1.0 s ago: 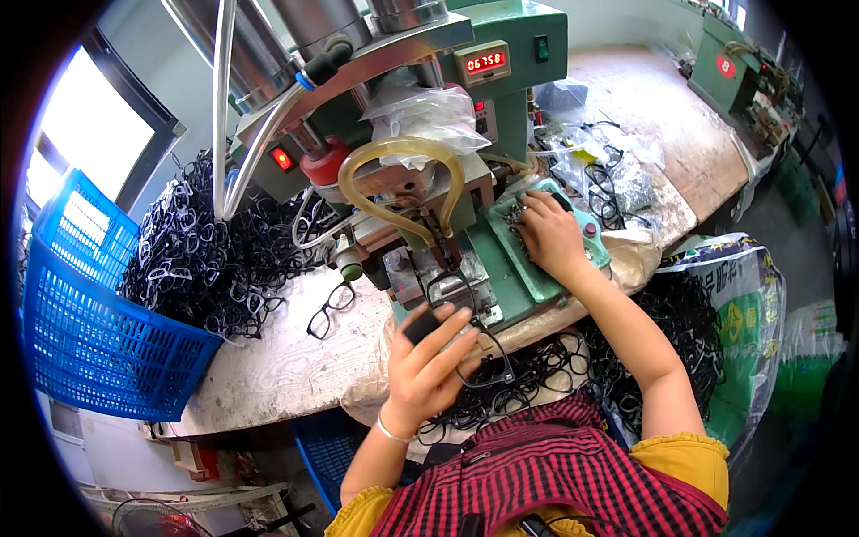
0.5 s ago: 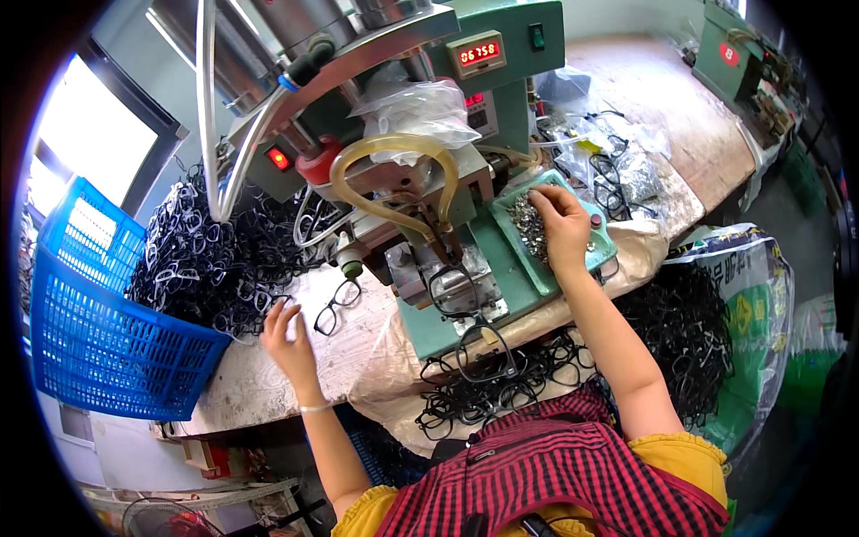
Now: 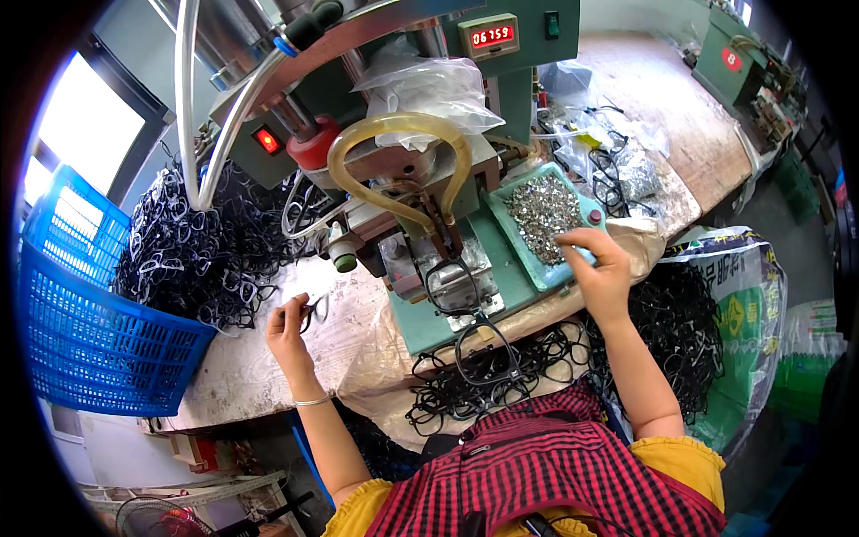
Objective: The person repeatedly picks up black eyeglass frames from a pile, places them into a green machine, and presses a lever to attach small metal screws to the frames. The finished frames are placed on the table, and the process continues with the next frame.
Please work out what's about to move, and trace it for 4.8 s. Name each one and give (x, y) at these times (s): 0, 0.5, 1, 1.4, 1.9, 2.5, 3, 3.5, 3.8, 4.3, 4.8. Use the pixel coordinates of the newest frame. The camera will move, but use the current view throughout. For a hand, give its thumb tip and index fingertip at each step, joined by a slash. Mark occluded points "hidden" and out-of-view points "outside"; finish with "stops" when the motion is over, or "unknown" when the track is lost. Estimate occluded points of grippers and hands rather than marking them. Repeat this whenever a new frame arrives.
black eyeglass frame: (309, 313) (344, 308) (465, 313) (460, 319) (466, 319) (466, 319) (466, 319) hidden hidden hidden hidden
black eyeglass frame: hidden hidden hidden hidden hidden (258, 295) (283, 290) (378, 334) (468, 321) (474, 317) (474, 317)
black eyeglass frame: hidden hidden hidden hidden hidden hidden hidden (271, 341) (271, 341) (271, 341) (285, 327)
left hand: (293, 301)/(303, 305) (332, 313)/(343, 320) (518, 363)/(486, 363) (529, 361)/(495, 356) (339, 246)/(337, 239) (267, 296)/(262, 295) (294, 291)/(291, 290) (394, 324)/(394, 311) (483, 331)/(487, 313) (346, 350)/(337, 338) (310, 316)/(299, 323)
right hand: (563, 249)/(561, 238) (462, 245)/(470, 208) (510, 233)/(509, 210) (552, 216)/(553, 211) (566, 201)/(562, 195) (568, 242)/(568, 233) (464, 243)/(473, 209) (514, 240)/(511, 215) (546, 227)/(549, 216) (574, 212)/(571, 205) (574, 221)/(573, 211)

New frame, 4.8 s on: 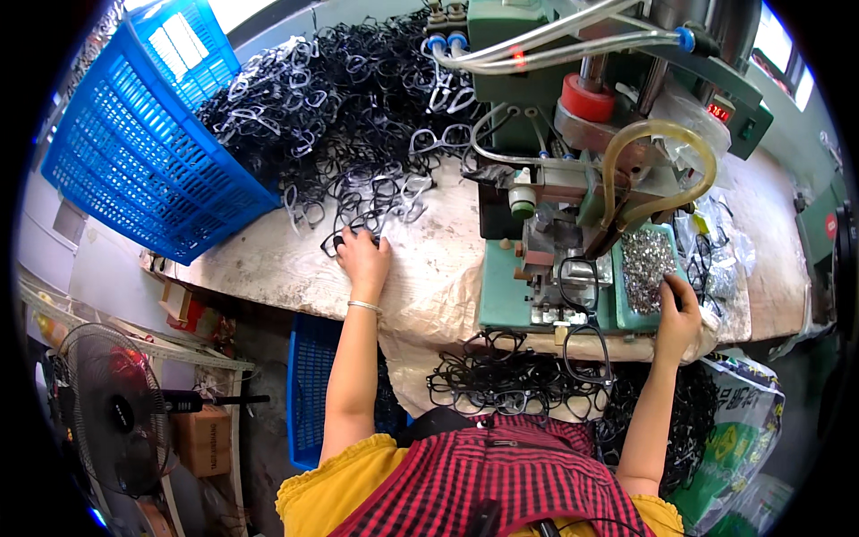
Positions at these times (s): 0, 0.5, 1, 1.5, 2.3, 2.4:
black eyeglass frame: (352, 238) (433, 246) (446, 257) (587, 335) (646, 361) (646, 361)
left hand: (382, 240)/(367, 241) (434, 248)/(429, 269) (460, 273)/(461, 257) (568, 344)/(589, 329) (344, 205)/(344, 190) (353, 203)/(353, 190)
right hand: (665, 287)/(668, 278) (608, 256)/(612, 243) (594, 259)/(617, 223) (647, 278)/(654, 270) (678, 289)/(683, 286) (677, 288)/(683, 285)

